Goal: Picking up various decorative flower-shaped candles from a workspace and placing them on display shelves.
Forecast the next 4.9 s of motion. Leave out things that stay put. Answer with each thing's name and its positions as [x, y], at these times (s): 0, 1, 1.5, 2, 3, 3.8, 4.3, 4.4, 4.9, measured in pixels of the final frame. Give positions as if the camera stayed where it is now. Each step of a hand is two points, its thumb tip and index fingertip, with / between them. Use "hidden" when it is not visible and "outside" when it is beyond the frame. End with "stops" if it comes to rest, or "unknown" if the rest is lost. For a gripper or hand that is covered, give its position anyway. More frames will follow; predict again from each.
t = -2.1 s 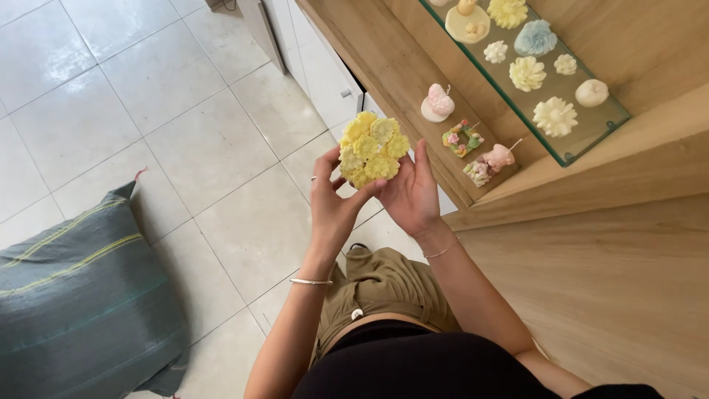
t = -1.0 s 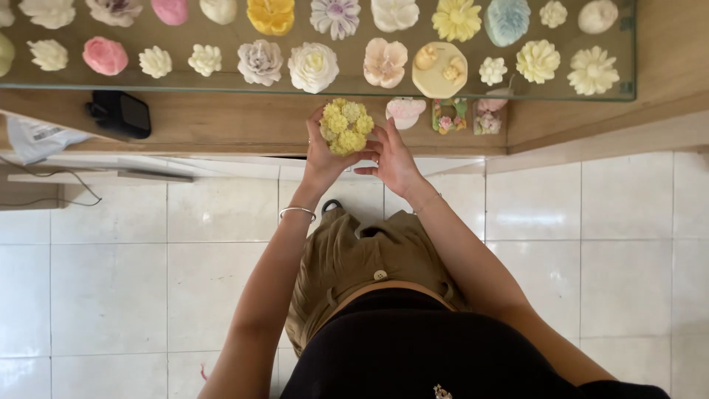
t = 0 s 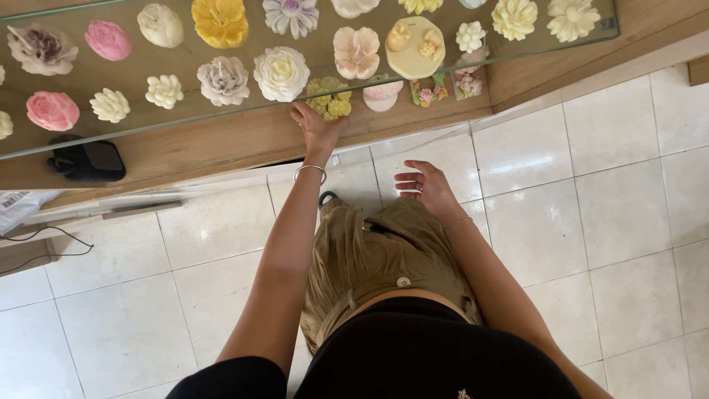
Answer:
left hand: [346, 116]/[305, 98] [346, 123]/[301, 97] [349, 135]/[306, 109] [470, 165]/[467, 152] outside outside outside outside outside
right hand: [418, 162]/[404, 164] [413, 161]/[405, 161] [426, 168]/[416, 170] [532, 175]/[513, 169] outside outside outside outside outside

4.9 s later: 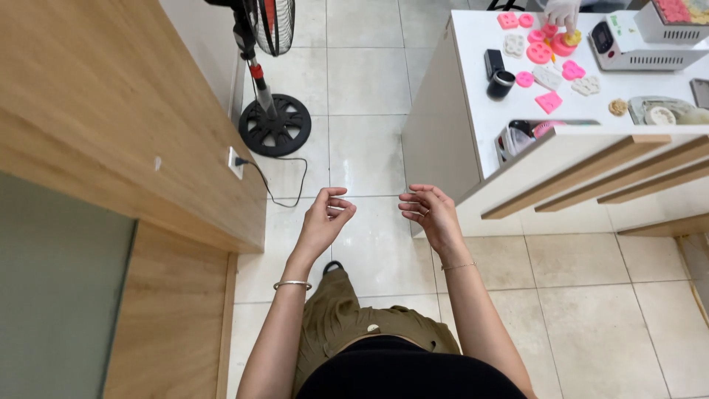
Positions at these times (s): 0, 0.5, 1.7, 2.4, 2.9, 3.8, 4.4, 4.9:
left hand: [354, 208]/[344, 193] [347, 66]/[345, 59] outside outside outside outside outside outside
right hand: [424, 190]/[412, 188] [407, 62]/[400, 61] outside outside outside outside outside outside

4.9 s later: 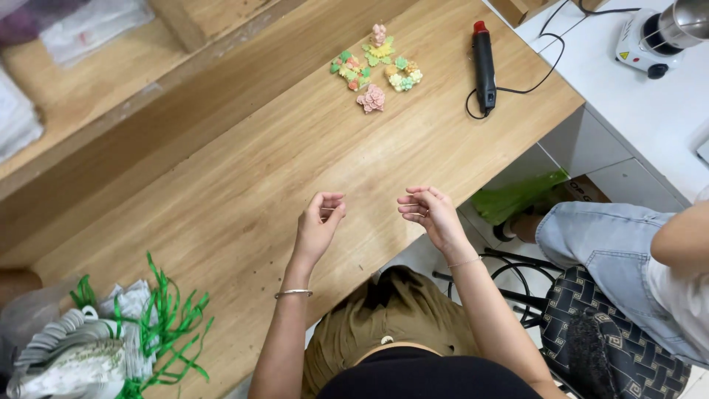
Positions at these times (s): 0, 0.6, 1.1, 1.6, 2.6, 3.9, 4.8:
pink rose cluster candle: [371, 99] [371, 99] [371, 99] [378, 102] [371, 96] [352, 100] [379, 100]
left hand: [343, 205]/[341, 197] [377, 168]/[360, 146] [385, 112]/[365, 84] [383, 115]/[365, 95] [388, 117]/[347, 88] [321, 107]/[316, 89] [413, 132]/[350, 84]
right hand: [419, 192]/[410, 190] [422, 130]/[410, 131] [397, 96]/[390, 91] [393, 99]/[387, 92] [393, 76]/[360, 72] [405, 95]/[366, 98] [403, 101]/[369, 96]

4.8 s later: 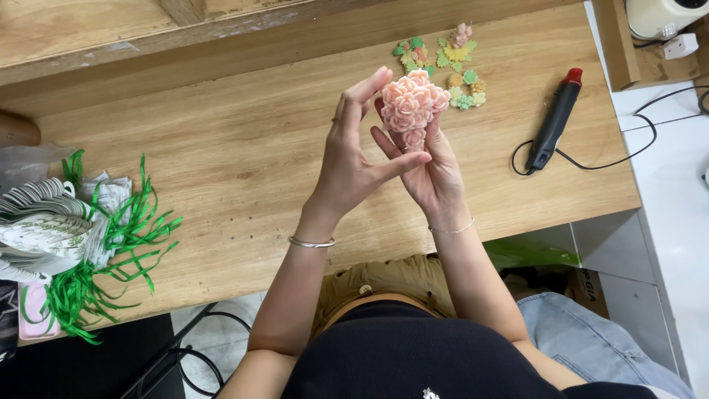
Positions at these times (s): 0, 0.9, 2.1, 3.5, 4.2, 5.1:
pink rose cluster candle: [412, 105] [393, 112] [253, 139] outside outside outside
left hand: [429, 161]/[385, 75] [381, 147]/[373, 68] [259, 169]/[231, 120] outside outside outside
right hand: [442, 116]/[409, 93] [455, 123]/[408, 92] [321, 146]/[287, 130] outside outside outside

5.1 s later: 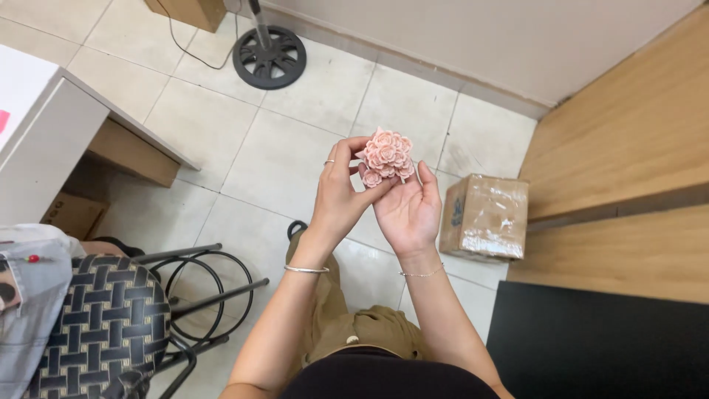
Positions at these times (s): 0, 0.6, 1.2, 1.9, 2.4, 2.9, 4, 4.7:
pink rose cluster candle: [387, 156] outside outside outside outside outside outside outside
left hand: [393, 179]/[370, 139] [192, 4]/outside outside outside outside outside outside outside
right hand: [423, 162]/[395, 141] outside outside outside outside outside outside outside

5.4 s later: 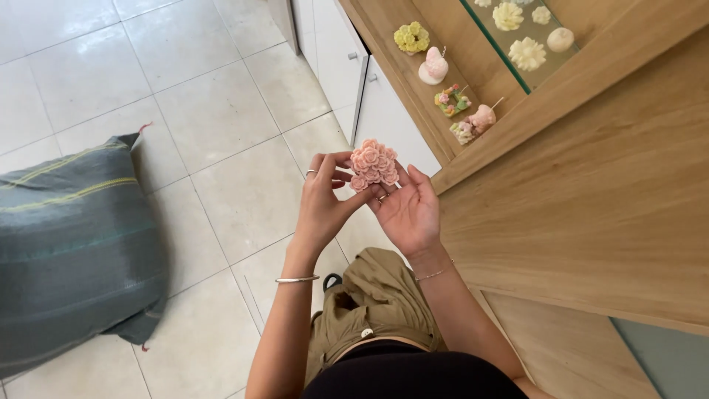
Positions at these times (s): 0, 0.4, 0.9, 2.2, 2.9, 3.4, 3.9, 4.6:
pink rose cluster candle: [373, 164] [337, 47] outside [389, 20] [391, 29] [391, 25] [394, 15] [394, 15]
left hand: [375, 189]/[354, 156] [336, 70]/[321, 41] [341, 13]/outside [385, 31]/[391, 19] [385, 41]/[398, 18] [384, 37]/[395, 18] [380, 23]/outside [379, 107]/[384, 106]
right hand: [412, 167]/[384, 152] [373, 61]/[347, 52] [376, 13]/[360, 7] [358, 23]/[356, 27] [355, 23]/[355, 26] [355, 18]/[354, 22] [352, 32]/[350, 32] [358, 150]/[361, 141]

